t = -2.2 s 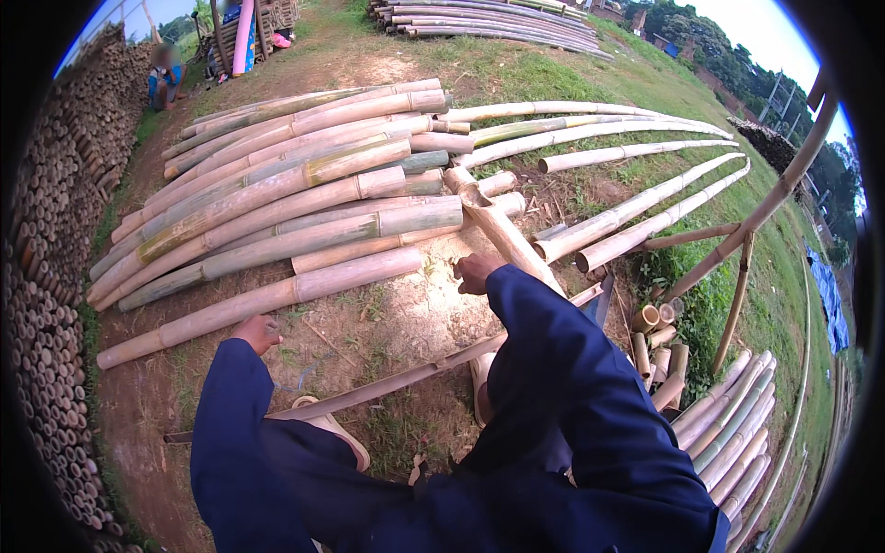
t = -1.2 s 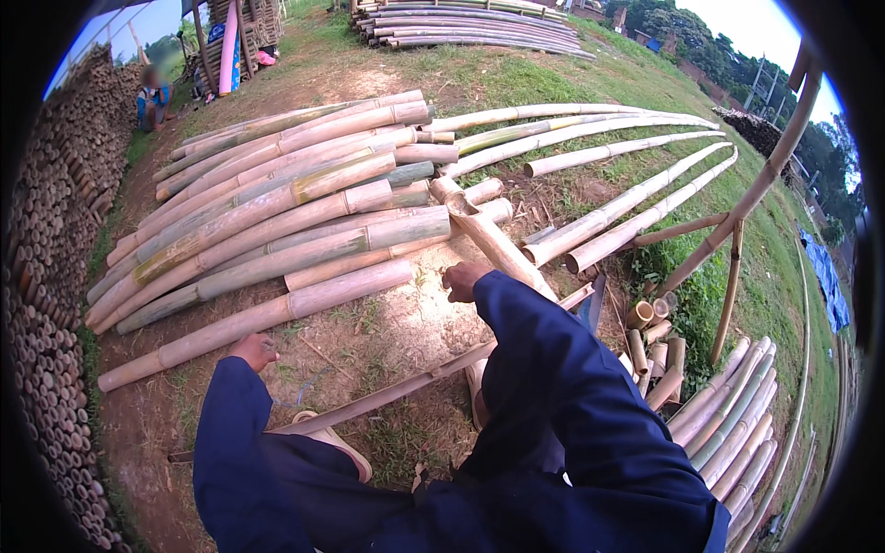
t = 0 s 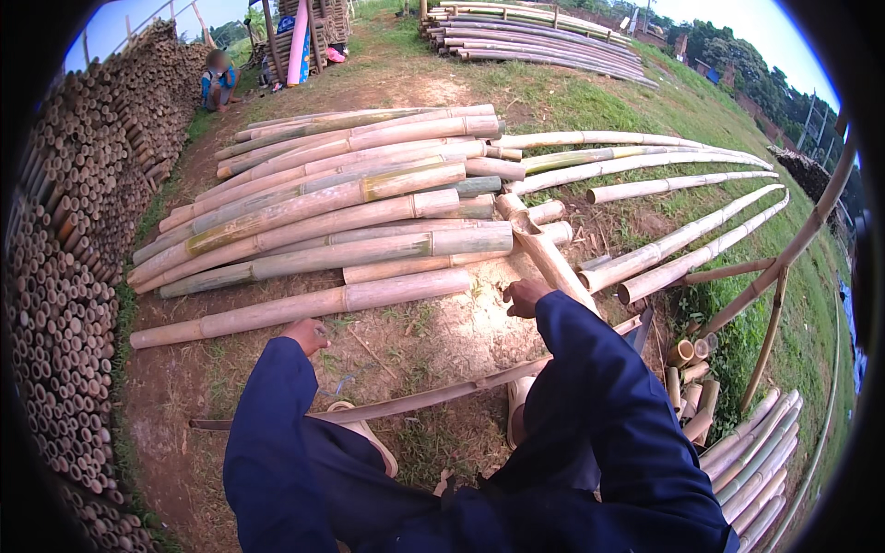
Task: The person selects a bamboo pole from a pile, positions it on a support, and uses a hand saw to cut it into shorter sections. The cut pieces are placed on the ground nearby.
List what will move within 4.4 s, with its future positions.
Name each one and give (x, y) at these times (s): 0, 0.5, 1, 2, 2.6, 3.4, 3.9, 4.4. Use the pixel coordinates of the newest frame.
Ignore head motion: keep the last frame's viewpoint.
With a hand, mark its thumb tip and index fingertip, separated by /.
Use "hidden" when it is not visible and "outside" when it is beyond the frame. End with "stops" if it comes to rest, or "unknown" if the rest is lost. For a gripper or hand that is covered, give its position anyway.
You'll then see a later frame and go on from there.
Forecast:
left hand: (329, 346)/(322, 333) (320, 347)/(315, 333) (322, 345)/(316, 333) (309, 342)/(308, 329) stops

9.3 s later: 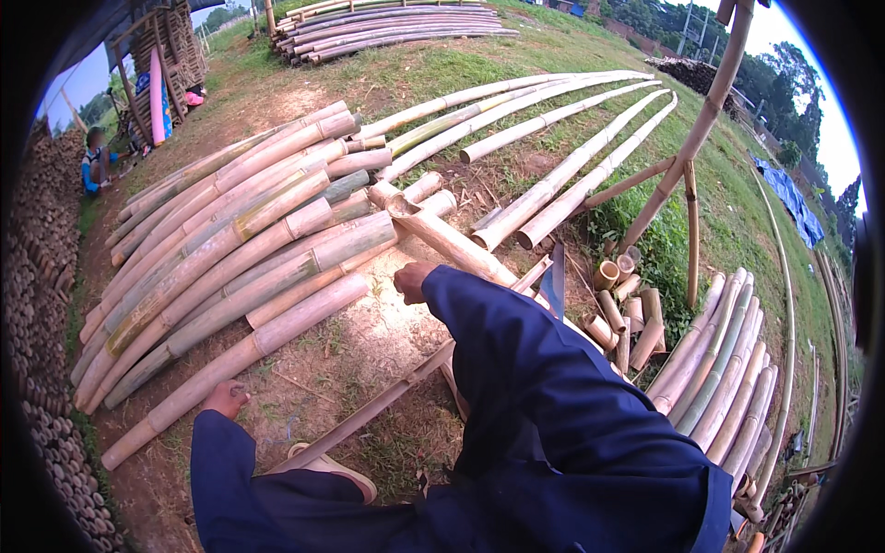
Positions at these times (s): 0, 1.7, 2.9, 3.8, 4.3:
left hand: (246, 398)/(239, 386) (239, 401)/(235, 394) (239, 395)/(234, 382) (318, 386)/(317, 364) (393, 315)/(395, 297)
right hand: (408, 298)/(410, 292) (407, 306)/(404, 298) (418, 278)/(420, 279) (499, 271)/(494, 265) (498, 227)/(510, 247)

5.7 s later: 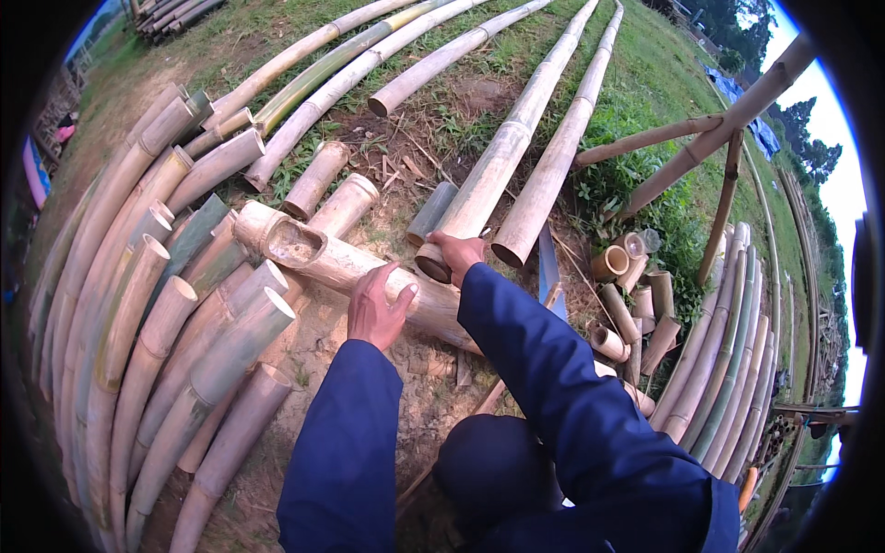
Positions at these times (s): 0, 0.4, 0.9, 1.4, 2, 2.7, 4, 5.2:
long pale bamboo pole: (514, 135) (511, 143) (523, 129) (553, 143) (476, 264) (451, 337) (419, 378) (381, 515)
left hand: (415, 286)/(398, 261) (432, 258)/(412, 232) (419, 233)/(411, 225) (517, 283)/(461, 275) (353, 473)/(359, 458) (346, 519)/(333, 493) outside outside
right hand: (437, 236)/(458, 244) (431, 238)/(440, 246) (449, 223)/(447, 230) (466, 267)/(466, 273) (387, 503)/(395, 473) outside/(537, 542) outside outside/(510, 543)

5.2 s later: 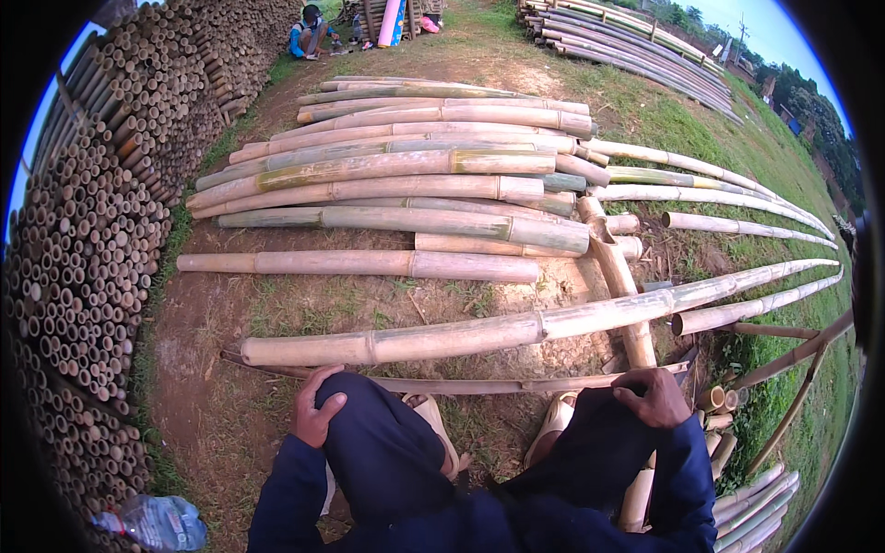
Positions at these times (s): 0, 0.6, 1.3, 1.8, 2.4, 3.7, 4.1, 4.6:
left hand: (340, 392)/(340, 369) (322, 414)/(312, 387) (325, 376)/(331, 372) (420, 361)/(406, 331) (415, 348)/(394, 301) (411, 358)/(393, 321) stops
right hand: (617, 397)/(618, 383) (621, 433)/(602, 431) (617, 396)/(626, 376) (607, 334)/(601, 329) (560, 319)/(564, 316) (557, 318)/(557, 304) stops

